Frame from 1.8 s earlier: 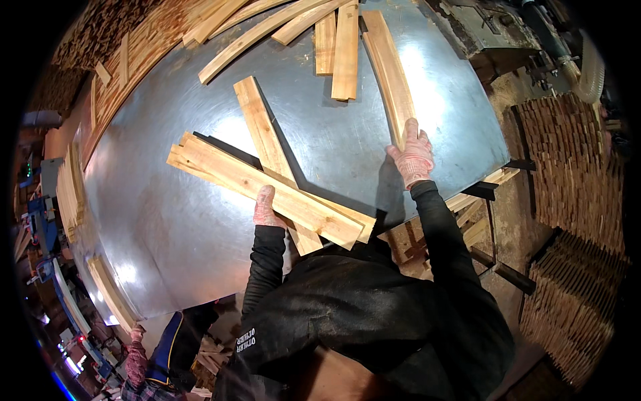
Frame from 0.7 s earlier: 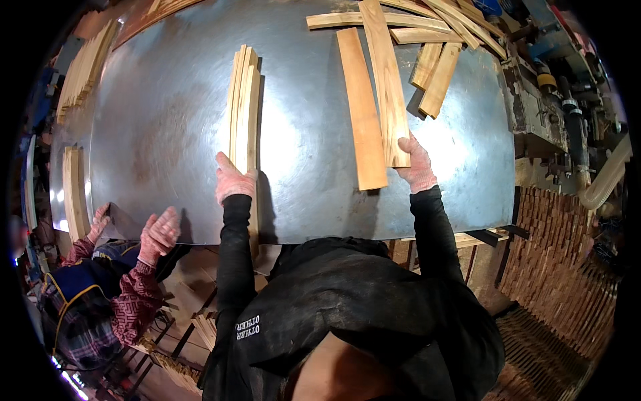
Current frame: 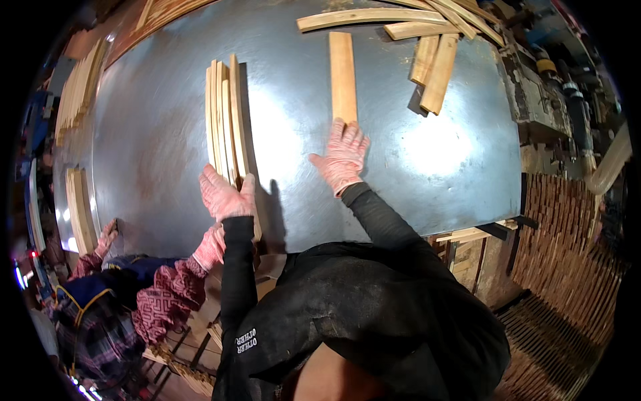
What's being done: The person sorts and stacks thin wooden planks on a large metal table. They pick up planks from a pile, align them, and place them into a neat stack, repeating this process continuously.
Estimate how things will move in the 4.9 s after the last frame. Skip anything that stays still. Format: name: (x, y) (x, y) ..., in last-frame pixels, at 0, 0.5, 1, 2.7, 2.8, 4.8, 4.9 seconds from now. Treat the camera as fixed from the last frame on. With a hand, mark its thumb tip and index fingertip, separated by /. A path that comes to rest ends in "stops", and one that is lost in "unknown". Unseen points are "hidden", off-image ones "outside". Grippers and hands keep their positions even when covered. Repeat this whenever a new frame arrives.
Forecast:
bundle of pale wooden planks: (222, 140) (179, 111) (179, 111) hidden hidden hidden hidden
orange-toned wooden plank: (345, 100) (334, 119) outside (317, 37) (311, 36) (172, 77) (172, 77)
thin wooden plank: (440, 73) (440, 73) (437, 77) (441, 149) stops
bunch of light wooden planks: hidden hidden hidden outside outside (336, 33) (339, 55)
left hand: (251, 178)/(207, 166) (342, 167)/(341, 166) (311, 35)/(309, 17) (333, 128)/(333, 118) (326, 130)/(326, 121) (342, 68)/(353, 66) (350, 74)/(356, 74)
right hand: (314, 156)/(335, 124) (394, 83)/(431, 75) (419, 100)/(441, 92) (403, 7)/outside (400, 9)/outside (370, 58)/(353, 64) (379, 77)/(363, 83)

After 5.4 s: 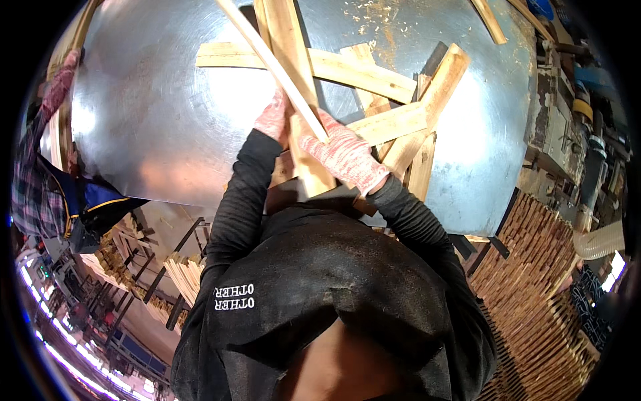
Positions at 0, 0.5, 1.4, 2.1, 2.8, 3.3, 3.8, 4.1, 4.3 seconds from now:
pale knotted wooden plank: (319, 64) (319, 64) (244, 131) hidden hidden hidden hidden hidden hidden
long pale wooden plank: (366, 131) (366, 131) (366, 131) (366, 131) (295, 190) (281, 151) (316, 144) (262, 134) (286, 110)
golden wooden plank: (423, 118) (423, 118) (423, 118) (416, 132) (410, 122) (412, 114) (410, 111) (385, 97) (319, 69)
pale wooden plank: (371, 95) (371, 95) (371, 95) (371, 95) (371, 95) (371, 95) (382, 131) (372, 114) (295, 99)
bunch of light wooden planks: (292, 85) (280, 115) (229, 120) (204, 107) (84, 118) stops
left hand: (288, 88)/(297, 88) (292, 113)/(301, 105) (243, 129)/(244, 121) (228, 113)/(187, 114) (265, 189)/(257, 150) (256, 151)/(263, 139) (291, 116)/(301, 95) (257, 101)/(252, 92) (301, 91)/(270, 75)
right hand: (308, 137)/(319, 110) (354, 91)/(368, 51) (289, 123)/(281, 117) (374, 149)/(401, 135) (373, 161)/(416, 147) (380, 186)/(417, 163) (394, 198)/(430, 173) (373, 176)/(400, 138) (307, 129)/(317, 112)

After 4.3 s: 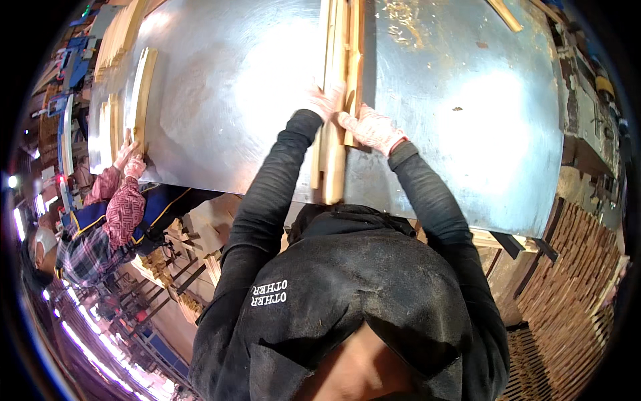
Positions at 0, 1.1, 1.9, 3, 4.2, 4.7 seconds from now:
long pale wooden plank: (325, 95) (217, 68) (229, 27) hidden hidden hidden
golden wooden plank: (355, 65) (368, 57) hidden hidden hidden hidden
yellowish wooden plank: hidden outside outside (441, 43) (274, 64) (258, 71)
long wooden plank: hidden hidden hidden hidden (401, 46) (380, 73)
reddish-streaked wooden plank: hidden hidden hidden (424, 128) (424, 128) (394, 79)
tan wooden plank: hidden hidden outside (526, 35) (479, 109) (479, 109)
left hand: (342, 89)/(313, 77) (233, 138)/(211, 129) (421, 88)/(412, 68) (448, 45)/(432, 17) (273, 86)/(259, 90) (420, 136)/(397, 98)
right hand: (347, 118)/(358, 106) (361, 99)/(389, 69) outside (503, 43)/(525, 45) (460, 124)/(455, 72) (392, 83)/(393, 71)

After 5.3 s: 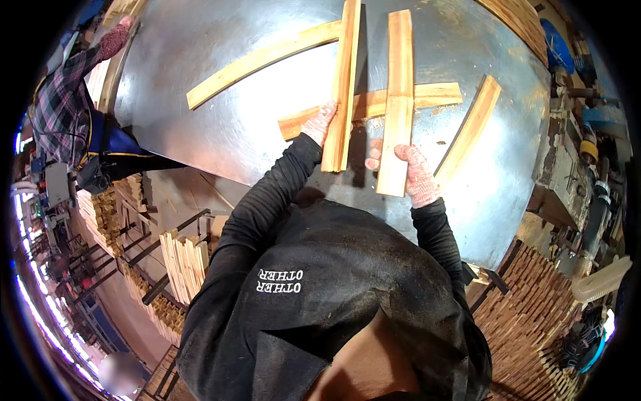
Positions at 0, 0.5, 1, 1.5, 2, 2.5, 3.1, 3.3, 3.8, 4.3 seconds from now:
long wooden plank: (343, 85) (355, 99) (358, 75) (294, 62) (271, 118) (281, 87) (221, 68) stops
reddish-streaked wooden plank: (398, 102) (372, 91) (348, 81) (326, 74) (306, 90) hidden hidden hidden hidden hidden
orange knotted wooden plank: (371, 105) (371, 105) (371, 105) (371, 105) (371, 105) (371, 105) (378, 102) (364, 98) (364, 94) (169, 43)
tan wooden plank: (465, 138) (465, 138) (465, 138) (465, 138) (465, 138) (465, 138) (434, 147) (434, 150) (383, 85) (187, 31)
left hand: (333, 106)/(345, 113) (355, 138)/(383, 92) (351, 109)/(347, 81) (297, 51)/(287, 38) (263, 54)/(273, 56) (287, 77)/(291, 74) (316, 149)/(324, 110) (313, 132)/(322, 113) (331, 159)/(337, 136) (186, 103)/(180, 88)
right hand: (402, 144)/(379, 143) (385, 195)/(391, 157) (341, 155)/(382, 119) (305, 108)/(335, 82) (310, 76)/(297, 80) (259, 116)/(292, 100) (428, 169)/(424, 160) (433, 178)/(415, 161) (352, 129)/(361, 123) (338, 124)/(344, 114)

